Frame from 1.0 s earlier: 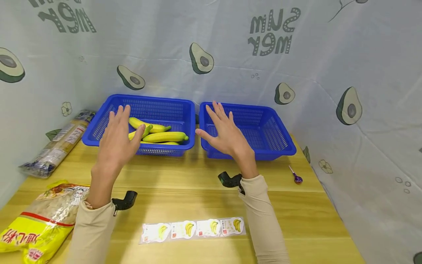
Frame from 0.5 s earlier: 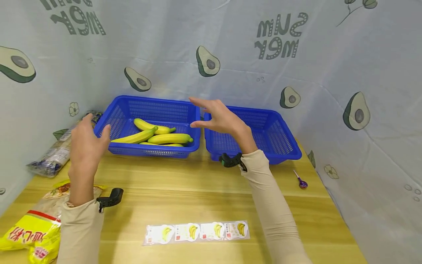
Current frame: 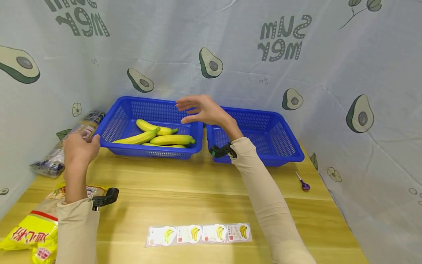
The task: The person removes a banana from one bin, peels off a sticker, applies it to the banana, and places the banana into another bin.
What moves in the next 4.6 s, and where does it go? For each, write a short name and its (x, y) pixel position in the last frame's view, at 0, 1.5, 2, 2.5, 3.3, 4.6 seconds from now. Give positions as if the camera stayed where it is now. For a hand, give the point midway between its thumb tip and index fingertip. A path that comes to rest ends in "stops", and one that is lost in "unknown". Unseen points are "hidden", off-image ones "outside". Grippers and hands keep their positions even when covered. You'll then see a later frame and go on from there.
yellow banana: (137, 139) (137, 139) (136, 138) (135, 139) (147, 134) (177, 138)
left hand: (96, 133) (100, 137) (100, 137) (98, 137) (99, 137) (153, 128)
right hand: (186, 111) (164, 124) (161, 128) (162, 129) (173, 117) (207, 117)

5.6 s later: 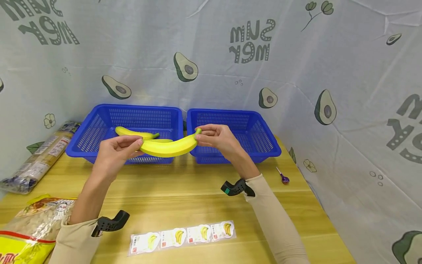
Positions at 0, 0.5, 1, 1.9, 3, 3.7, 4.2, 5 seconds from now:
yellow banana: (169, 149) (178, 164) (186, 179) (187, 187) (188, 185) stops
left hand: (148, 140) (159, 155) (169, 174) (174, 181) (177, 179) (183, 176) (206, 190) (215, 230)
right hand: (204, 133) (212, 150) (218, 167) (216, 177) (215, 176) (217, 174) (221, 173) (222, 174)

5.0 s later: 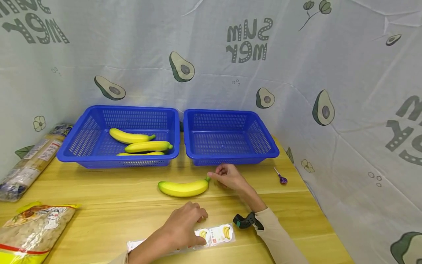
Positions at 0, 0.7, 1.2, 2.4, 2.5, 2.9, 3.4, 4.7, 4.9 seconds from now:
sticker backing strip: (181, 241) (180, 242) (182, 244) (176, 220) (176, 219) (175, 214) (174, 214) (173, 223) (173, 223)
white banana-print sticker: (222, 234) (222, 234) (222, 234) (212, 206) (212, 204) (210, 203) (209, 205) (197, 188) (194, 187)
left hand: (213, 234) (207, 242) (212, 240) (203, 216) (202, 214) (202, 213) (200, 211) (190, 211) (189, 191)
right hand: (220, 176) (220, 176) (218, 179) (212, 207) (212, 206) (211, 204) (217, 201) (207, 184) (205, 184)

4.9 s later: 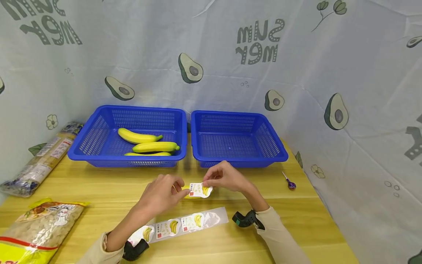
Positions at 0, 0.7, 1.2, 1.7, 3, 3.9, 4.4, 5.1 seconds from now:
yellow banana: (187, 191) (187, 191) (187, 191) (187, 191) (190, 193) (205, 201) (216, 186) (214, 144)
white banana-print sticker: (200, 190) (196, 190) (194, 191) (194, 191) (195, 194) (202, 200) (215, 186) (212, 140)
left hand: (195, 194) (193, 191) (191, 191) (191, 192) (191, 194) (201, 196) (198, 172) (206, 162)
right hand: (211, 187) (207, 186) (205, 186) (204, 187) (207, 197) (206, 196) (219, 180) (222, 134)

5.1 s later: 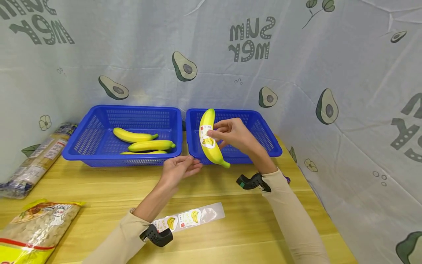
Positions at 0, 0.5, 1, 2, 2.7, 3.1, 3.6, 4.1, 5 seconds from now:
yellow banana: (208, 140) (205, 133) (200, 128) (199, 134) (199, 138) (200, 139) (199, 140) (192, 143) (192, 143)
white banana-print sticker: (207, 136) (203, 128) (199, 122) (198, 131) (199, 137) stops
left hand: (202, 159) (204, 156) (202, 156) (202, 155) (201, 155) (201, 155) (201, 156) (205, 160) (170, 172)
right hand: (216, 131) (213, 123) (208, 119) (206, 131) (207, 137) (207, 136) (208, 134) (208, 122) (181, 124)

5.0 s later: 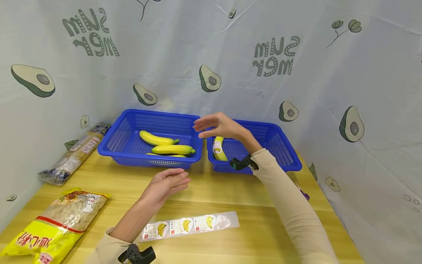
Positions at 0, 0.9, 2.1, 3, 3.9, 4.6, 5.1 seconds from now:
yellow banana: (173, 150) (173, 150) (173, 150) (173, 150) (173, 150) (173, 144) (171, 137)
left hand: (191, 174) (127, 158) (106, 149) stops
right hand: (204, 130) (176, 128) (180, 134) (179, 144) (183, 148) (181, 141) (181, 133)

